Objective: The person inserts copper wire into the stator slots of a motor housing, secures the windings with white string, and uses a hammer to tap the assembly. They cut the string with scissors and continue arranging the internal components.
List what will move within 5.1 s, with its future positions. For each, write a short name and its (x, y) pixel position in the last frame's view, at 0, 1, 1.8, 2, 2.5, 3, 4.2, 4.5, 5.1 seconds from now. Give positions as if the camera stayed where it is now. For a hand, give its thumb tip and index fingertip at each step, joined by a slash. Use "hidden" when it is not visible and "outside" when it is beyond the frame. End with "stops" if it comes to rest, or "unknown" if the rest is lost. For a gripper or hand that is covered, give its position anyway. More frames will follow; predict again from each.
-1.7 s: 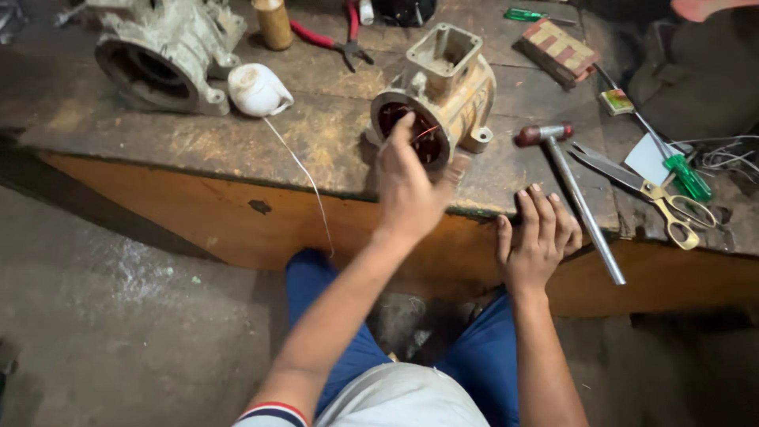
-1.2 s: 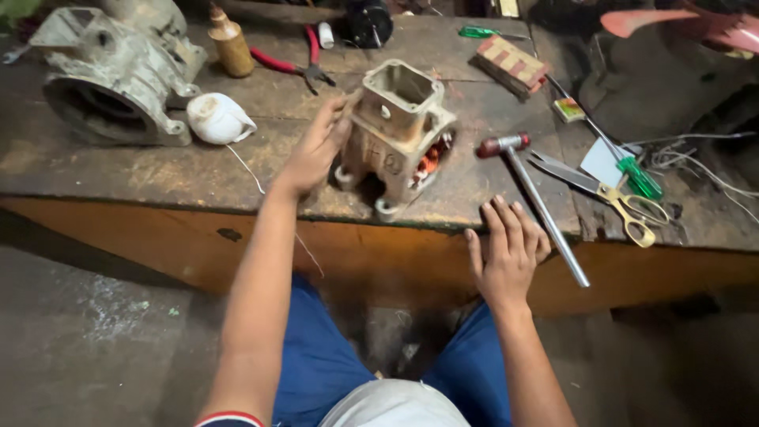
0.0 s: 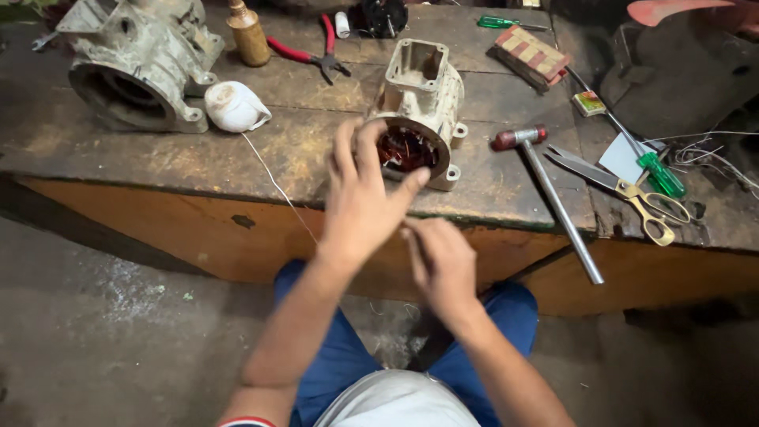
left hand: (421, 173)/(376, 122) (421, 216)/(422, 177) (404, 231)/(408, 222) (365, 201)/(365, 191) (404, 189)/(391, 182) (384, 203)/(383, 208) (379, 181)/(381, 176) (396, 191)/(395, 183) (403, 162)/(406, 155)
right hand: (415, 235)/(416, 221) (421, 129)/(440, 100) (446, 213)/(449, 188) (438, 224)/(432, 213) (403, 277)/(389, 248) (412, 203)/(402, 183) (414, 193)/(407, 196) (421, 194)/(415, 171) (426, 174)/(413, 166)

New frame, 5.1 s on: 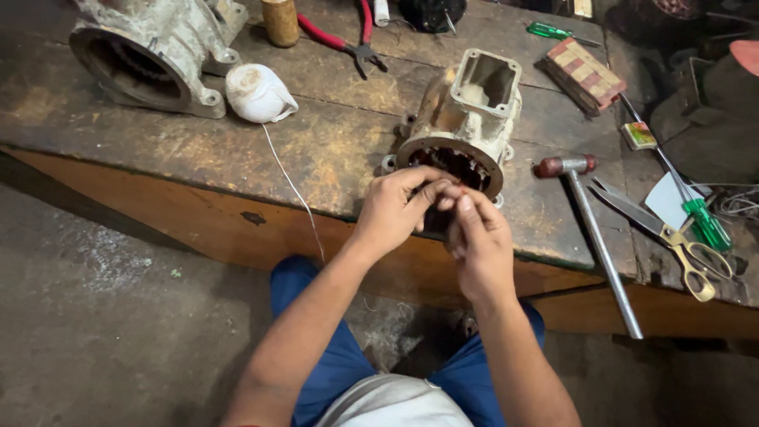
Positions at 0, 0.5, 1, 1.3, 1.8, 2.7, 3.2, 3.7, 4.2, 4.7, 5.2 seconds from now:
motor housing with copper windings: (460, 130) (460, 130) (460, 130) (460, 130) (460, 130) (460, 130) (460, 130) (460, 130) (467, 131) (525, 64) (518, 76)
left hand: (440, 184)/(444, 176) (427, 199)/(457, 176) (435, 198)/(437, 167) (436, 191)/(429, 179) (334, 286)/(319, 259) (316, 305)/(268, 249) (347, 303)/(287, 232) (381, 294)/(296, 205) (494, 209)/(454, 109) (534, 135)/(519, 39) (333, 119)/(307, 73)
right hand: (463, 200)/(448, 188) (449, 200)/(454, 167) (489, 254)/(489, 237) (503, 242)/(506, 225) (506, 240)/(504, 228) (506, 240)/(503, 229) (507, 239)/(506, 228) (505, 239)/(503, 227) stops

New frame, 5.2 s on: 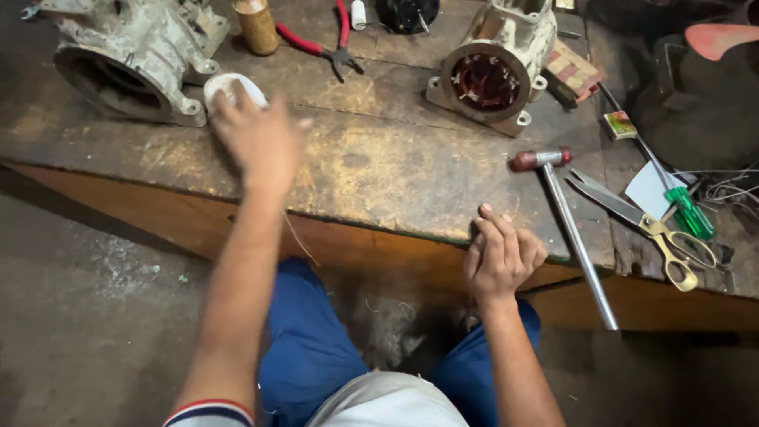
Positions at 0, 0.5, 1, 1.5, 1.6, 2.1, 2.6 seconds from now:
ball of white string: (235, 97) (127, 120) (63, 121) stops
empty grey motor housing: (133, 64) (133, 64) (133, 64) (172, 76) (212, 97) (386, 118) (397, 133)
left hand: (316, 122)/(287, 80) (151, 155)/(134, 137) (144, 86)/(125, 92) (196, 90)/(169, 82) (223, 121)/(209, 103) (336, 77)/(332, 51) (395, 77)/(391, 76)
right hand: (481, 230)/(481, 219) (475, 233)/(475, 221) (480, 232)/(479, 222) (477, 234)/(477, 223) (477, 233)/(477, 222) (479, 240)/(482, 228) (471, 244)/(478, 229)

